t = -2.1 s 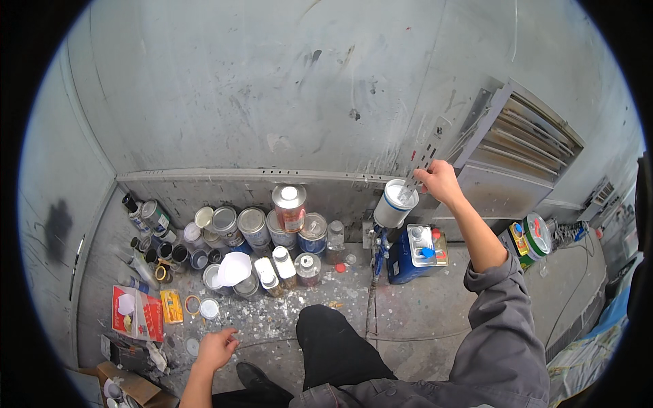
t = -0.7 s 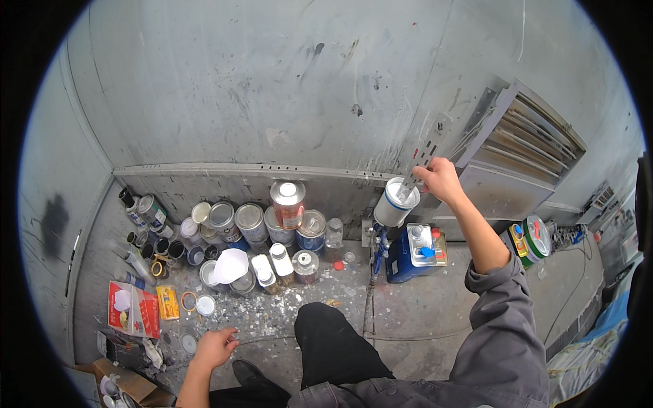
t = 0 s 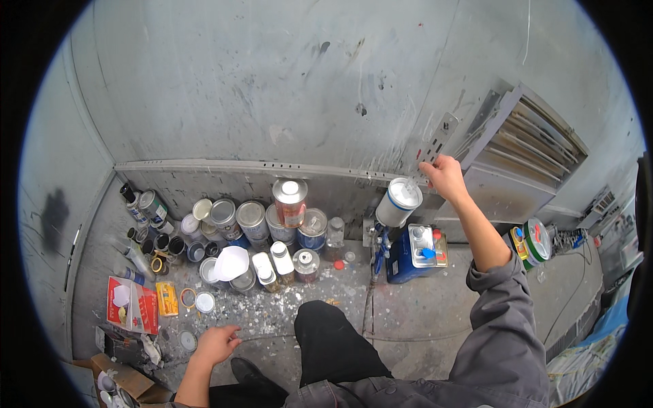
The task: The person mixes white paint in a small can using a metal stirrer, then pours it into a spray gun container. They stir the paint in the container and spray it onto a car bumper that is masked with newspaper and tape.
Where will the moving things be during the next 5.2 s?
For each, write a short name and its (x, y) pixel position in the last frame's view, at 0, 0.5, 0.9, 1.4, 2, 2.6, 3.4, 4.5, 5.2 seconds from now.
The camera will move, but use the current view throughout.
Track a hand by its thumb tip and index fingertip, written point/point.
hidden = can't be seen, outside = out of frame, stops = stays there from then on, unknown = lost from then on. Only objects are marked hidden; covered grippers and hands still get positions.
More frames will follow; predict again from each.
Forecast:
slotted metal stirrer: (430, 155) (432, 158) (433, 155) (433, 153) (432, 163) (434, 167) (453, 150) (485, 107) (483, 105)
right hand: (421, 165)/(427, 172) (422, 169)/(427, 176) (423, 165)/(431, 174) (423, 163)/(432, 172) (421, 171)/(431, 181) (422, 172)/(429, 181) (445, 150)/(449, 161) (484, 101)/(490, 114) (483, 97)/(488, 111)

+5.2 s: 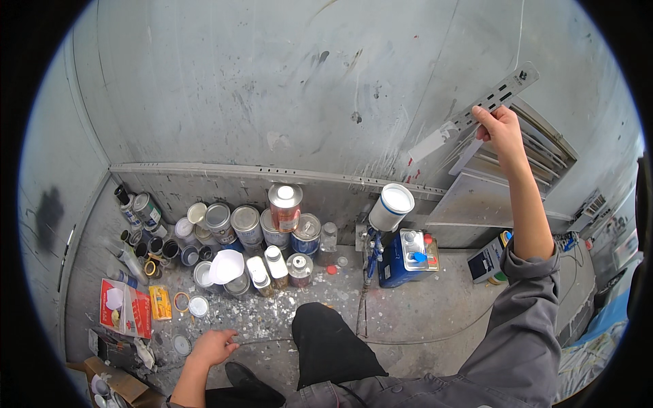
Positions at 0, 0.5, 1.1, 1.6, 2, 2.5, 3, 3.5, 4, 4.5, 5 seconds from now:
slotted metal stirrer: (473, 114) (471, 116) (465, 128) (462, 150) (465, 164) (470, 168) (469, 173) (476, 174) (468, 183) (425, 187) (265, 311)
left hand: (237, 347)/(236, 335) (238, 347)/(236, 336) (239, 348)/(237, 336) (238, 350)/(237, 338) (240, 350)/(237, 336) (242, 348)/(241, 334) (250, 357)/(248, 346) (250, 359)/(248, 350) (250, 359)/(248, 347) (264, 363)/(261, 353) (276, 383)/(272, 376)
right hand: (473, 106)/(478, 119) (471, 109)/(476, 121) (464, 121)/(471, 134) (458, 150)/(457, 153) (463, 164)/(460, 167) (474, 166)/(470, 168) (479, 170)/(475, 172) (481, 174)/(478, 178) (467, 186)/(465, 189) (451, 205)/(440, 202) (277, 302)/(273, 308)

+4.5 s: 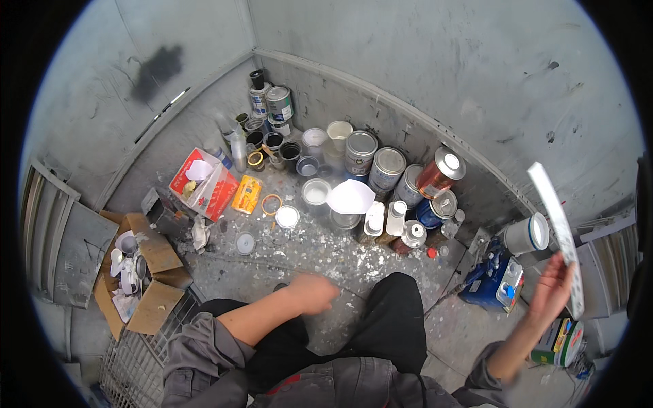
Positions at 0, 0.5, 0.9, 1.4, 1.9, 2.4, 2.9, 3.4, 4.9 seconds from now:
slotted metal stirrer: (563, 237) (358, 258) (308, 220) (303, 207) (315, 213) (317, 212) (297, 222) (318, 188) (305, 191)
left hand: (327, 308)/(330, 296) (325, 333)/(326, 323) (325, 332)/(323, 334) (304, 326)/(302, 325) (304, 324)/(302, 322) (285, 291)/(281, 286) (299, 230)/(306, 232) (305, 211)/(299, 201) (246, 258)/(241, 233)
right hand: (571, 267)/(566, 258) (375, 257)/(368, 260) (321, 229)/(313, 229) (310, 215)/(304, 215) (321, 223)/(314, 220) (317, 228)/(308, 222) (306, 244)/(300, 242) (336, 294)/(332, 294) (443, 298)/(443, 293)

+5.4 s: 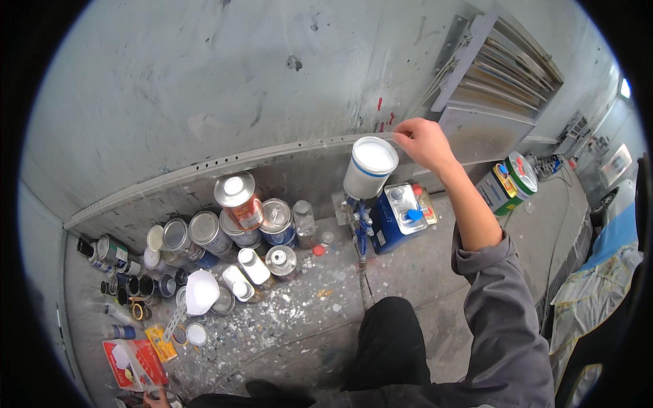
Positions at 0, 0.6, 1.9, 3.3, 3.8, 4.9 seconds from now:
translucent gray cup lid: (155, 394) (132, 373) (217, 339) (373, 153) (332, 153) (373, 154)
left hand: (157, 379)/(140, 378) (118, 375)/(119, 366) (195, 349)/(194, 327) (390, 168)/(366, 129) (405, 145)/(395, 136) (365, 154)/(360, 140)
right hand: (401, 136)/(399, 132) (422, 130)/(424, 134) (413, 131)/(412, 131) (343, 224)/(356, 204) stops

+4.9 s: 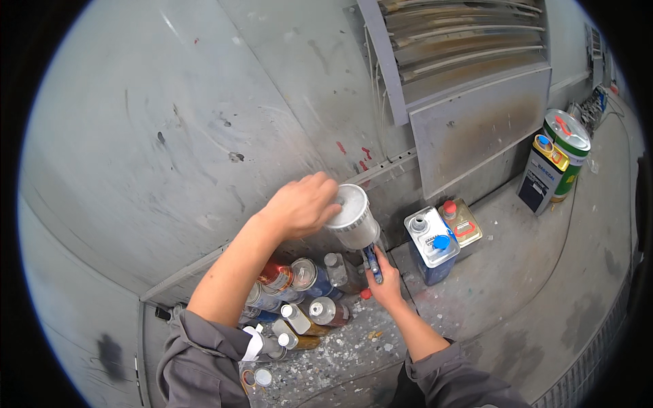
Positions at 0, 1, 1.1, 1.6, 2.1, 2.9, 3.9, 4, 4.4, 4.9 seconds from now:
blue spray gun with white cup: (362, 238) (367, 241) (361, 251) hidden hidden hidden hidden hidden hidden hidden
translucent gray cup lid: (344, 206) (357, 198) (342, 210) hidden hidden hidden hidden hidden hidden hidden
gray air hose: (357, 377) hidden hidden hidden outside outside outside outside outside outside
left hand: (335, 209)/(329, 196) (366, 214)/(342, 180) (356, 227)/(333, 186) outside (513, 400)/(518, 396) outside outside outside outside unknown
right hand: (367, 271)/(376, 244) (376, 275)/(386, 257) (376, 285)/(387, 264) unknown

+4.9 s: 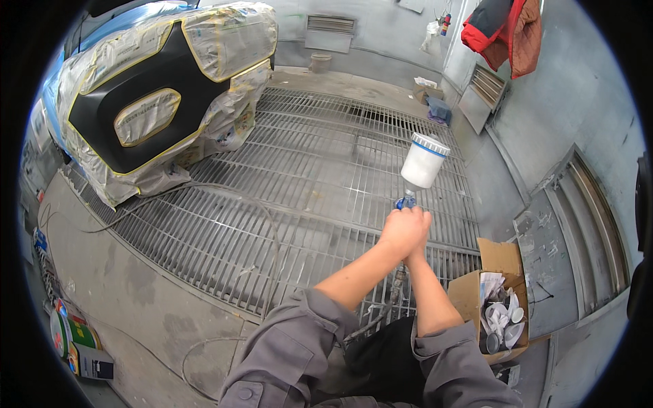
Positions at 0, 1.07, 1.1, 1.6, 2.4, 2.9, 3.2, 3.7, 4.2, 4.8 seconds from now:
gray air hose: (357, 333) (365, 337) (364, 337) (340, 343) (331, 346) (331, 346) (330, 347) (330, 346) (330, 347) (317, 334)
left hand: (417, 227)/(415, 222) (427, 227)/(425, 225) (424, 227)/(422, 224) (383, 272)/(377, 268) (272, 351)/(266, 343) (274, 350)/(269, 342) (273, 351)/(269, 342) (273, 350)/(269, 343) (273, 350)/(269, 342) (203, 350)/(199, 347)
right hand: (394, 220)/(404, 216) (402, 219)/(404, 214) (401, 219)/(404, 214) (404, 219)/(403, 227) (407, 216)/(408, 222) (405, 216)/(407, 221) (411, 208)/(407, 224) (410, 207)/(407, 226) (406, 217)/(406, 226) (410, 198)/(410, 206)

